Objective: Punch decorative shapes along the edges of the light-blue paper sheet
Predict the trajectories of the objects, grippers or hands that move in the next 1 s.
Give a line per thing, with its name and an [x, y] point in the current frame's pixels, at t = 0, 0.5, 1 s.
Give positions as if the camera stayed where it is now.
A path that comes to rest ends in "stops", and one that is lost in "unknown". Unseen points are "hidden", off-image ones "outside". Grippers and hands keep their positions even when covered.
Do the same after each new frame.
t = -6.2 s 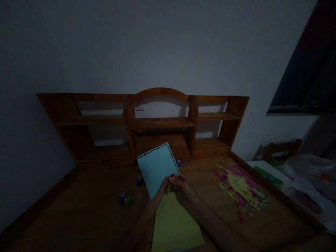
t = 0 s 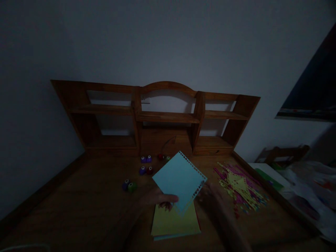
light-blue paper sheet: [165, 164] [172, 165] [176, 168]

